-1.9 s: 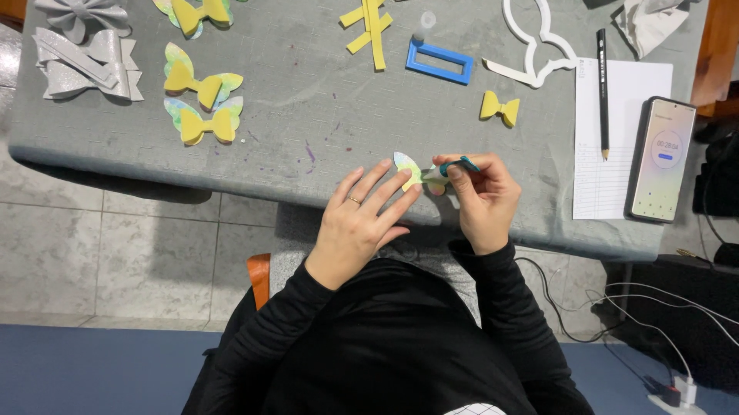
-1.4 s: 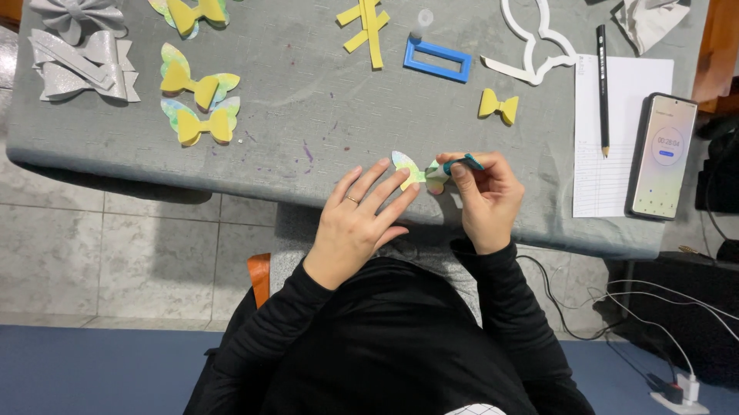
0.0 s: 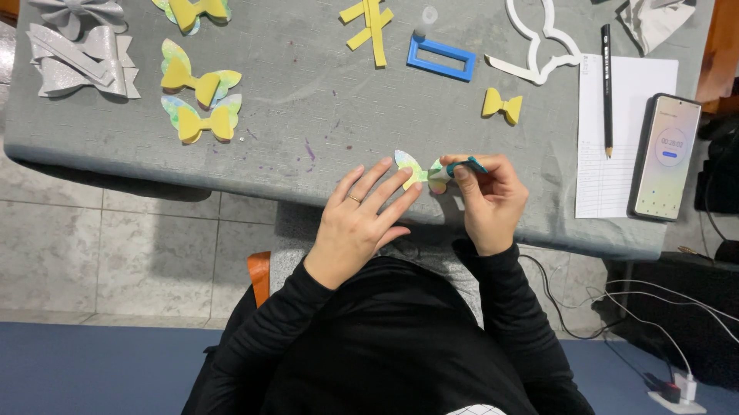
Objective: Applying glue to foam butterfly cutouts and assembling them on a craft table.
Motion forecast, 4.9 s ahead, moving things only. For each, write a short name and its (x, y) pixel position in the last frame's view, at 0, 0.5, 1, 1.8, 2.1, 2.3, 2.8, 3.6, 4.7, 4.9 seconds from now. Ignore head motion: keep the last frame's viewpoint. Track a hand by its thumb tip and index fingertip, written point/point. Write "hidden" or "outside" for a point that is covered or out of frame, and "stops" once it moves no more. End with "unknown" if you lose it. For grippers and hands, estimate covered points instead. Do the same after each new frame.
teal glue tube: (462, 167) (495, 87) outside outside stops
small yellow foam bow: (502, 105) (502, 105) (504, 104) (507, 104) (473, 128) (445, 183) (427, 178) stops
left hand: (413, 230)/(421, 186) (414, 235)/(417, 184) (406, 238)/(413, 180) (410, 222)/(405, 185) (410, 190)/(412, 173) (432, 190)/(441, 167) (412, 188)/(420, 161) (410, 186)/(414, 173) (415, 197)/(417, 177) (419, 215)/(417, 176)
right hand: (449, 165)/(453, 170) (486, 79)/(488, 81) outside (503, 133)/(516, 90) (484, 139)/(480, 118) (462, 161)/(439, 162) (440, 192)/(441, 173) (438, 190)/(436, 175) (438, 189)/(430, 179) (433, 201)/(429, 181)

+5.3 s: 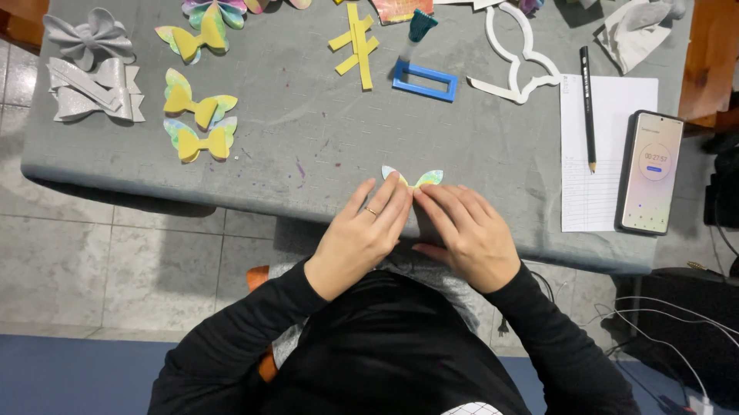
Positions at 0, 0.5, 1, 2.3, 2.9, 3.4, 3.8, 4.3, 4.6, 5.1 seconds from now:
left hand: (404, 223)/(409, 193) (406, 213)/(414, 195) stops

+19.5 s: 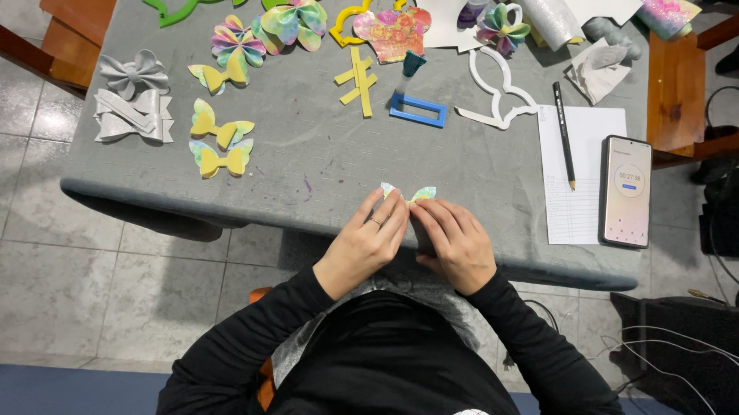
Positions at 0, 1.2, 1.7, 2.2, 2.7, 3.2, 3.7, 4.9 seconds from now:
left hand: (401, 220)/(406, 208) (400, 222)/(406, 209) (399, 221)/(405, 208) (399, 220)/(405, 209) (400, 220)/(406, 208) (399, 220)/(405, 207) (399, 220)/(405, 208) (390, 247)/(378, 193)
right hand: (418, 256)/(414, 205) (418, 255)/(413, 205) (418, 256)/(411, 204) (418, 256)/(411, 204) (418, 255)/(412, 205) (417, 256)/(412, 205) (419, 255)/(411, 205) (417, 224)/(423, 197)

